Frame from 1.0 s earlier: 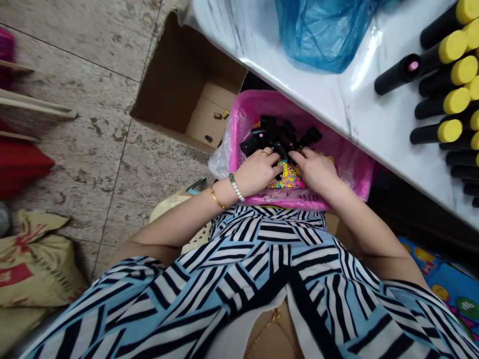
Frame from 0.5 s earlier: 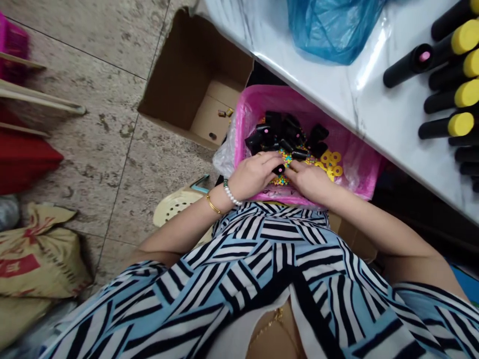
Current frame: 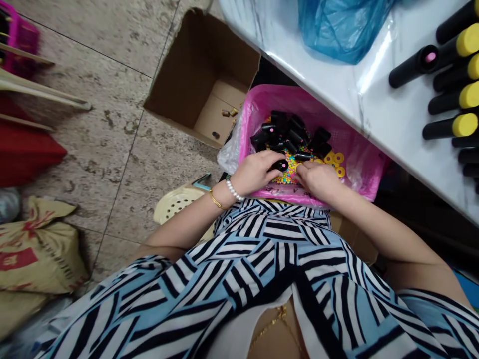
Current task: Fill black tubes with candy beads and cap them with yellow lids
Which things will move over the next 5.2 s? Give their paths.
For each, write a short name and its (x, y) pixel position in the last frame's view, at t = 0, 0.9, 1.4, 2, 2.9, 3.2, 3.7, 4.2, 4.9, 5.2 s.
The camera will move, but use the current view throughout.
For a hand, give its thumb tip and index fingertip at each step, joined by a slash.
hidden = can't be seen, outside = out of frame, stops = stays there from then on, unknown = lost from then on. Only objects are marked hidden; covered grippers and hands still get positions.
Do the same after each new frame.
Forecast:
small pink scoop: hidden (293, 168) (297, 171) (303, 175) (301, 175) (299, 172) (299, 172) (299, 172) (301, 169) (301, 168)
black tube with pink tip: (279, 166) (279, 165) (282, 167) (286, 169) (289, 170) (327, 139) (380, 100) (396, 89) stops
left hand: (279, 171)/(286, 159) (277, 170)/(283, 159) (273, 164)/(278, 155) (282, 172)/(291, 162) (287, 175)/(295, 164) (293, 163)/(298, 148) (281, 173)/(283, 167) (271, 171)/(279, 163) (276, 175)/(288, 166) (281, 178)/(289, 168)
right hand: (296, 175)/(300, 173) (290, 167)/(284, 161) (291, 168)/(288, 166) (304, 176)/(298, 170) (303, 180)/(300, 162) (333, 151)/(331, 132) (383, 105)/(414, 69) (387, 112)/(433, 71) (301, 172)/(299, 172) (298, 169)/(294, 167)

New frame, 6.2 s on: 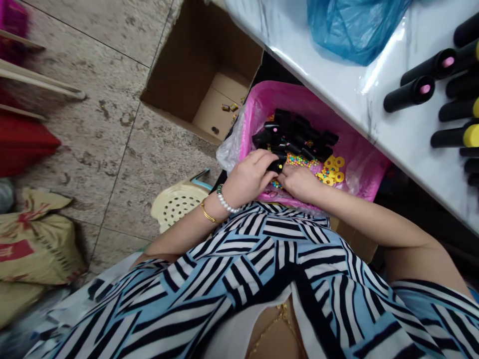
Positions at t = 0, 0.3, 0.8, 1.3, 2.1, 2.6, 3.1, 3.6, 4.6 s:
small pink scoop: (293, 172) (285, 176) (306, 168) (281, 180) (304, 177) (324, 174) (314, 178) (321, 172) (295, 175)
black tube with yellow tip: (275, 166) (268, 163) (285, 171) (271, 166) (292, 173) (290, 168) (396, 63) (402, 61) (402, 61)
left hand: (274, 172)/(280, 160) (266, 169)/(273, 157) (284, 177)/(290, 163) (271, 173)/(274, 158) (292, 178)/(300, 166) (287, 174)/(296, 160) (391, 74)/(389, 55) (289, 161)/(290, 153) (283, 179)/(286, 164)
right hand: (281, 179)/(281, 179) (284, 178)/(279, 174) (309, 175)/(301, 164) (277, 180)/(272, 179) (309, 184)/(297, 170) (329, 182)/(320, 168) (314, 186)/(308, 176) (325, 173)/(321, 167) (296, 180)/(292, 172)

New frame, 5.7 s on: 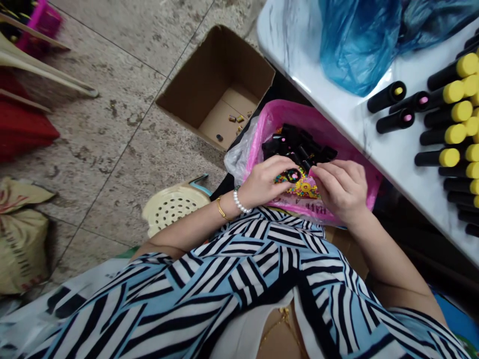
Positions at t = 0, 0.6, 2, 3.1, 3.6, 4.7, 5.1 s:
small pink scoop: (312, 181) (305, 174) (315, 172) (301, 176) (314, 181) (329, 182) (307, 182)
black tube with pink tip: (290, 176) (372, 110) stops
black tube with pink tip: hidden hidden (297, 171) (290, 170) (299, 168) (307, 179) (343, 98)
left hand: (293, 182)/(299, 170) (352, 127)/(355, 108) (295, 179)/(304, 166) (292, 153)/(297, 169) (300, 152)/(301, 167) (307, 187)/(312, 172) (339, 111)/(347, 88)
right hand: (316, 182)/(309, 171) (303, 176)/(303, 175) (316, 177)/(312, 169) (306, 179)/(296, 172) (302, 181)/(308, 176) (320, 185)/(319, 175) (304, 182)/(299, 177)

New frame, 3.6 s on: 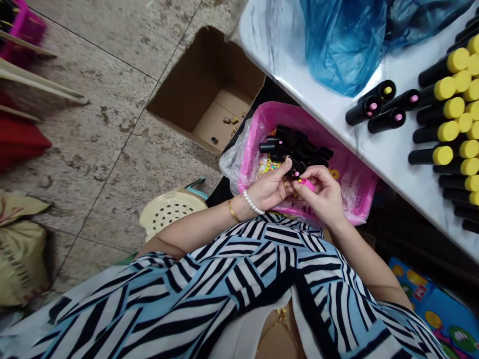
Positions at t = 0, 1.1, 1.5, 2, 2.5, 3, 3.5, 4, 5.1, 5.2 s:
small pink scoop: (308, 184) (322, 186) (301, 184) (294, 186) (287, 187) (311, 181) hidden hidden hidden hidden
black tube with pink tip: (293, 172) (301, 183) (334, 100) (346, 82) stops
black tube with pink tip: hidden hidden hidden hidden (274, 143) (290, 176) (294, 178) (295, 176) (329, 81) (329, 81)
left hand: (293, 155)/(295, 170) (301, 190)/(306, 175) (330, 113)/(337, 89) (331, 102)/(340, 67) (273, 157)/(274, 150) (290, 183)/(297, 171) (294, 184)/(303, 173) (295, 181)/(303, 171) (282, 165)/(292, 155) (284, 165)/(293, 156)
right hand: (296, 185)/(302, 179) (314, 189)/(313, 178) (298, 185)/(294, 180) (278, 179)/(278, 180) (286, 192)/(283, 187) (311, 186)/(307, 176) (307, 187)/(294, 180) (312, 184)/(301, 177) (274, 189)/(270, 188) (273, 192)/(267, 191)

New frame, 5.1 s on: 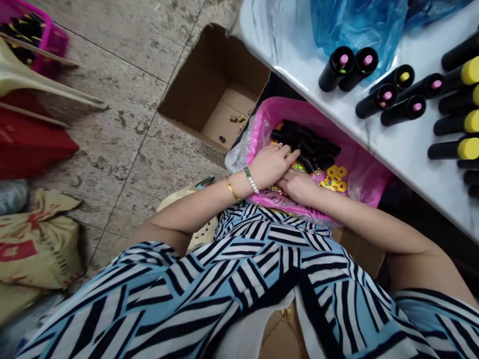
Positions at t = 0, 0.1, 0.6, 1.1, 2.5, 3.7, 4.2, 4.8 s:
small pink scoop: hidden hidden (301, 185) hidden (314, 177) (275, 184) (300, 177) (308, 171)
black tube with pink tip: hidden hidden (288, 164) (277, 167) (288, 165) (313, 57) stops
left hand: (287, 162)/(297, 152) (289, 162)/(299, 153) (294, 175)/(300, 161) (280, 175)/(281, 160) (291, 170)/(298, 156) (275, 148)/(276, 141) (285, 153)/(287, 149) (297, 178)/(301, 167)
right hand: (279, 187)/(275, 186) (278, 190)/(273, 189) (302, 186)/(297, 181) (278, 186)/(277, 187) (315, 184)/(308, 173) (275, 187)/(270, 184) (300, 184)/(296, 173) (310, 176)/(303, 168)

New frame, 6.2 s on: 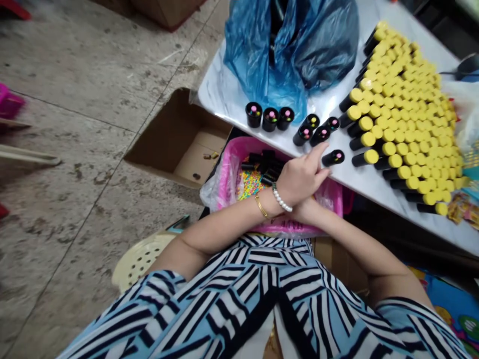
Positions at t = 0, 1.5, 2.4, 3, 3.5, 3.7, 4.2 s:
small pink scoop: hidden (287, 198) (275, 193) (300, 189) (324, 178) (318, 187) hidden
black tube with pink tip: hidden (265, 191) (265, 193) (273, 185) (318, 154) stops
left hand: (326, 171)/(327, 150) (270, 198)/(274, 186) (265, 186)/(269, 185) (276, 191)/(278, 178) (313, 160)/(313, 153) (309, 161)/(305, 165) (249, 180)/(253, 174)
right hand: (278, 201)/(269, 194) (288, 202)/(283, 193) (276, 197)/(271, 191) (296, 196)/(294, 183) (319, 183)/(318, 170) (314, 193)/(312, 180) (260, 199)/(260, 200)

